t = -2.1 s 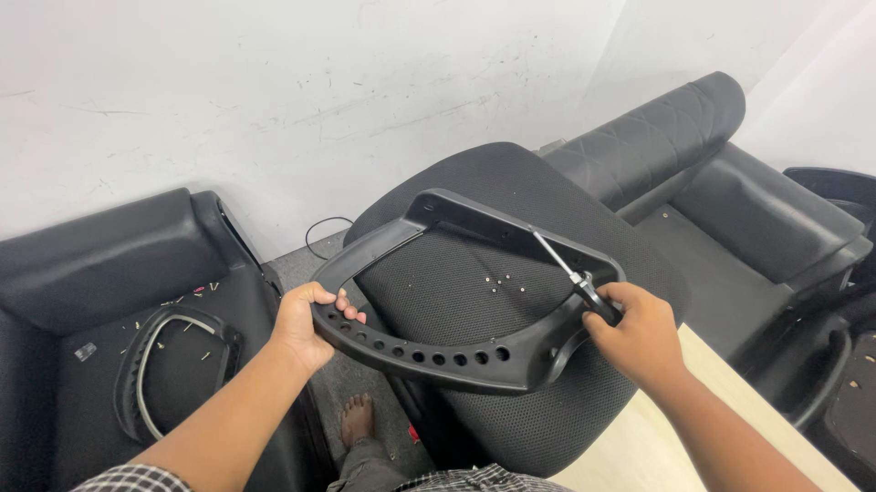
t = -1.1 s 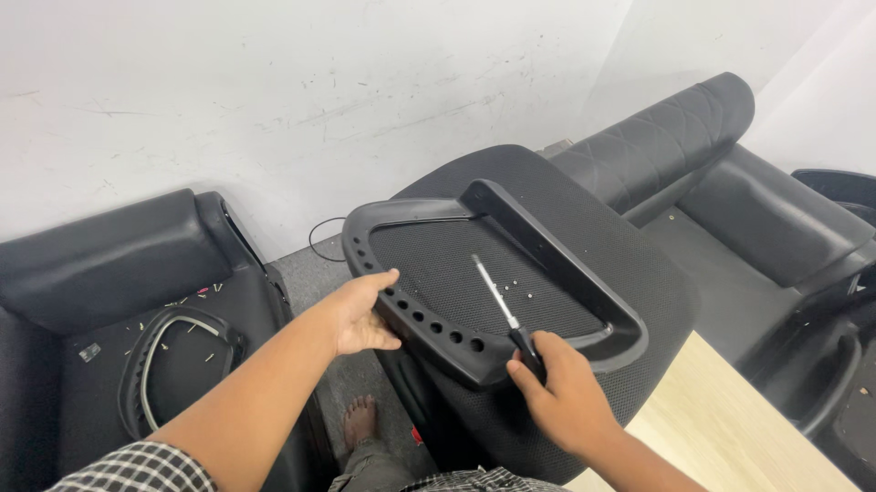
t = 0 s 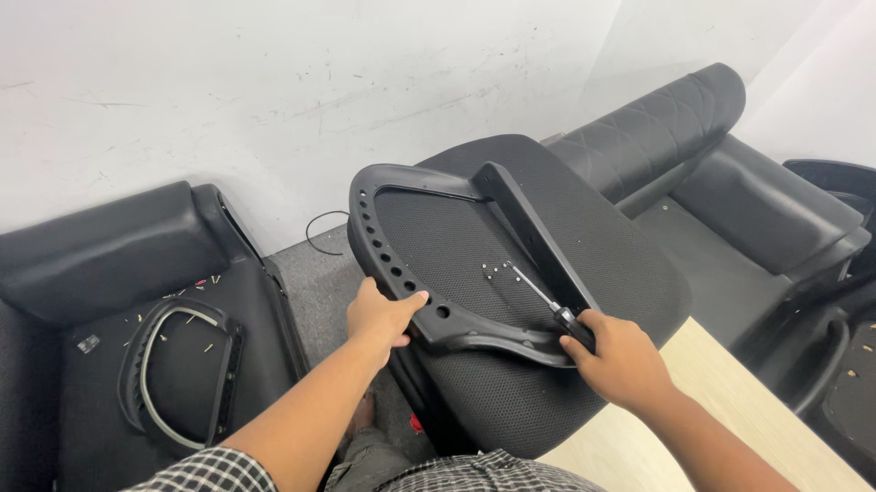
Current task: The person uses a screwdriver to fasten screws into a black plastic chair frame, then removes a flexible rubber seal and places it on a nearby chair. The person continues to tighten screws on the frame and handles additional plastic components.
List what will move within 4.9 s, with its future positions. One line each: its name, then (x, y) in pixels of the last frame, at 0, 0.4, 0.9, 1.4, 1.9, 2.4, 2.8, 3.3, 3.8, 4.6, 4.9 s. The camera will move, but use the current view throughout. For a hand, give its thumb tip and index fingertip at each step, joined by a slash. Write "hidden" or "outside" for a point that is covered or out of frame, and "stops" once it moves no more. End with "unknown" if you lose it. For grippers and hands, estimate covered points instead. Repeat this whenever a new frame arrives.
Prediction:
black plastic armrest frame with holes: (441, 325) (443, 294) (445, 290) (406, 268) (405, 258) stops
black-handled screwdriver: (561, 314) (522, 317) (515, 308) (531, 300) (531, 293) (540, 313) (531, 314) (519, 315) (519, 319) stops
left hand: (423, 297)/(387, 285) (424, 265)/(397, 242) (493, 310)/(430, 306) (434, 293)/(403, 286) (442, 297)/(432, 308) (437, 288)/(469, 323) (457, 312)/(470, 329) (457, 316)/(470, 331) (459, 317)/(467, 335) (456, 304)/(463, 334) (457, 305)/(470, 334)
right hand: (564, 340)/(581, 344) (525, 343)/(540, 337) (512, 332)/(526, 337) (551, 326)/(550, 304) (529, 296)/(541, 266) (533, 309)/(548, 273) (527, 313)/(538, 283) (512, 294)/(543, 294) (527, 308)/(523, 282) (519, 303)/(530, 285) (508, 299)/(552, 315)

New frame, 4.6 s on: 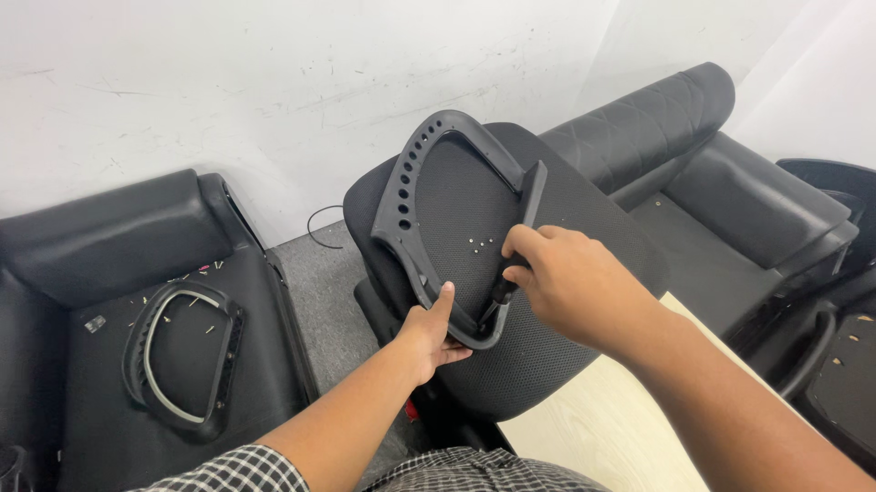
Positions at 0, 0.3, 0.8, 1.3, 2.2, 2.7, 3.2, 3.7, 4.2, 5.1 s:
left hand: (447, 283)/(455, 315) (448, 285)/(461, 315) (445, 283)/(457, 316) (440, 280)/(452, 314) (434, 270)/(457, 304) (432, 279)/(462, 319) (436, 279)/(469, 323) (438, 280)/(468, 324) (444, 286)/(468, 325) (445, 286)/(468, 324)
right hand: (501, 272)/(513, 257) (492, 270)/(534, 286) (529, 291)/(511, 300) (482, 264)/(515, 265) (497, 244)/(522, 234) (491, 265)/(514, 266) (480, 249)/(519, 272) (522, 284)/(495, 280) (501, 271)/(515, 268) (520, 288)/(507, 295)

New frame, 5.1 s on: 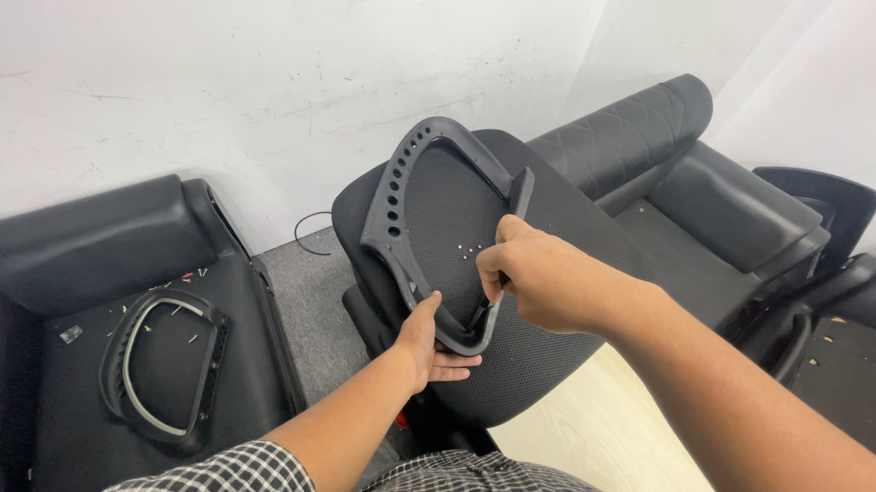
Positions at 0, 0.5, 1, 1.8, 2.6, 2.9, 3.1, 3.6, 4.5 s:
black-handled screwdriver: (493, 292) (489, 290) (480, 292) (489, 292) (502, 295) (523, 287) (517, 290) (506, 294) (486, 299)
left hand: (436, 292)/(459, 329) (433, 292)/(457, 331) (438, 298)/(463, 331) (443, 315)/(461, 336) stops
right hand: (512, 292)/(499, 300) (486, 264)/(514, 277) (468, 276)/(471, 252) (483, 270)/(493, 247) (496, 283)/(511, 244) (521, 267)/(538, 241) (517, 270)/(532, 245) (499, 284)/(513, 265) (481, 285)/(497, 278)

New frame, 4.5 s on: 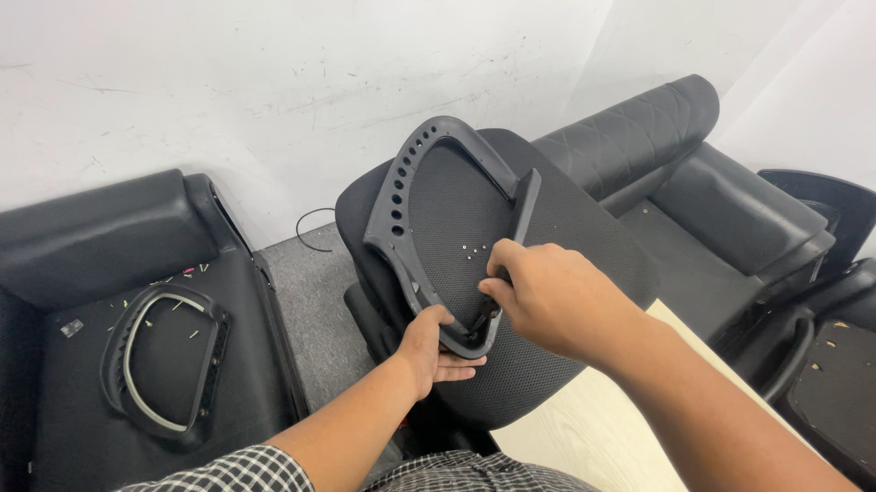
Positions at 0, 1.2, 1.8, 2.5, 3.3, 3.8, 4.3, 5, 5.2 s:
black-handled screwdriver: (491, 302) (491, 290) (492, 281) (490, 291) (522, 286) (524, 288) (523, 289) (522, 291) (519, 295)
left hand: (448, 315)/(469, 334) (443, 314)/(462, 333) (445, 316)/(466, 335) (447, 320)/(469, 338) (485, 378)/(462, 335) (477, 391)/(461, 342) (462, 337)/(458, 340) (466, 331)/(467, 331) (470, 328)/(470, 330)
right hand: (486, 288)/(502, 281) (486, 262)/(484, 236) (494, 259)/(493, 233) (491, 273)/(493, 234) (538, 272)/(545, 239) (539, 278)/(548, 244) (536, 281)/(547, 247) (534, 284)/(544, 248) (533, 288)/(544, 252)

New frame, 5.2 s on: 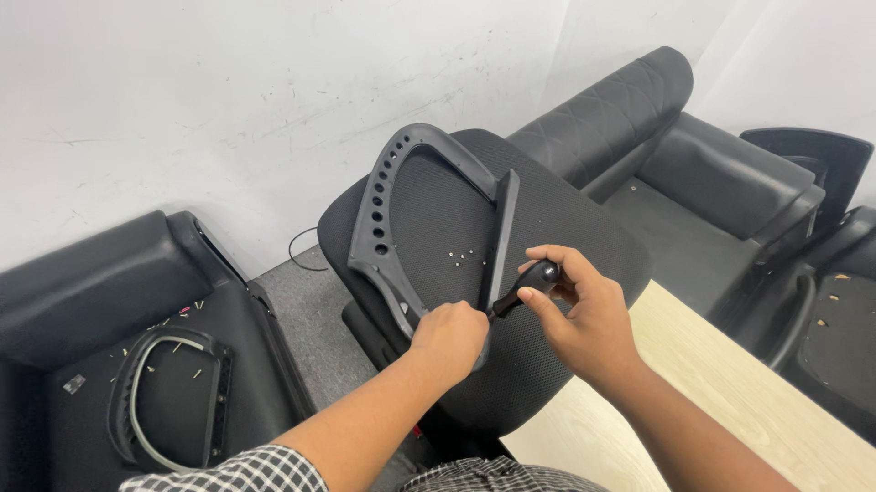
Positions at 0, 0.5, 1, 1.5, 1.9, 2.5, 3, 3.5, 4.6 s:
black-handled screwdriver: (509, 301) (517, 305) (524, 303) (518, 272) (521, 249) (534, 241) (532, 243) (535, 244) (505, 259)
small dark screw: hidden hidden (462, 340) (434, 291) (419, 263) (429, 263) (424, 265) (426, 266) (406, 269)
left hand: (468, 335)/(469, 337) (463, 342)/(462, 338) (445, 301)/(447, 313) (407, 284)/(405, 285) (388, 258)/(384, 253) (417, 262)/(414, 255) (412, 266)/(407, 260) (415, 268)/(408, 261) (410, 278)/(403, 274)
right hand: (523, 292)/(529, 254) (528, 301)/(534, 266) (544, 294)/(552, 260) (572, 255)/(577, 234) (590, 231)/(589, 217) (610, 219)/(605, 199) (608, 219)/(604, 199) (609, 219)/(605, 202) (546, 267)/(541, 253)

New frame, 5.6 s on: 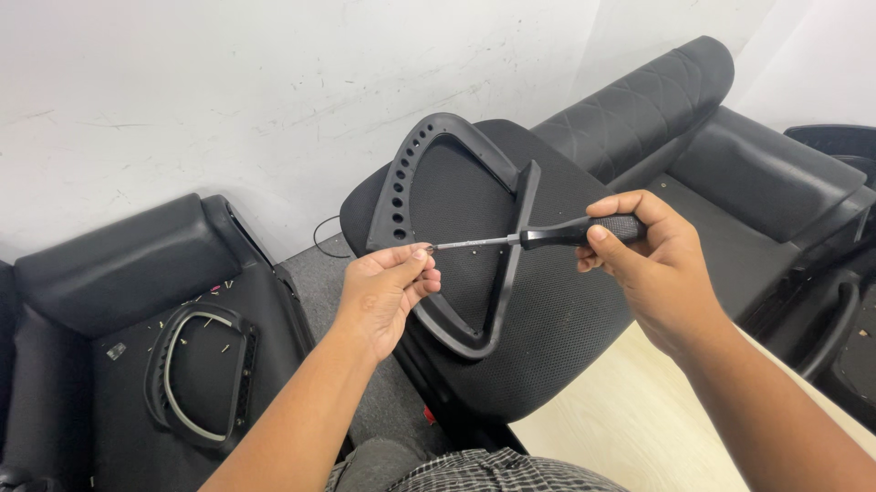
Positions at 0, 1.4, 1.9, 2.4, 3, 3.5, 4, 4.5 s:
black-handled screwdriver: (538, 238) (531, 249) (540, 252) (547, 240) (547, 205) (521, 210) (516, 210) (508, 213)
small dark screw: (431, 247) (436, 268) (442, 276) (450, 275) (480, 237) (478, 239) (477, 240) hidden
left hand: (422, 250)/(430, 248) (427, 270)/(431, 268) (433, 275)/(438, 272) (444, 274)/(450, 270) (424, 276)/(379, 263) (440, 308)/(401, 259) (436, 310)/(404, 261) (435, 331)/(409, 270)
right hand: (593, 229)/(589, 215) (583, 212)/(574, 230) (583, 229)/(590, 208) (587, 216)/(608, 190) (569, 187)/(594, 164) (528, 204)/(546, 184) (524, 202)/(538, 181) (515, 198)/(515, 176)

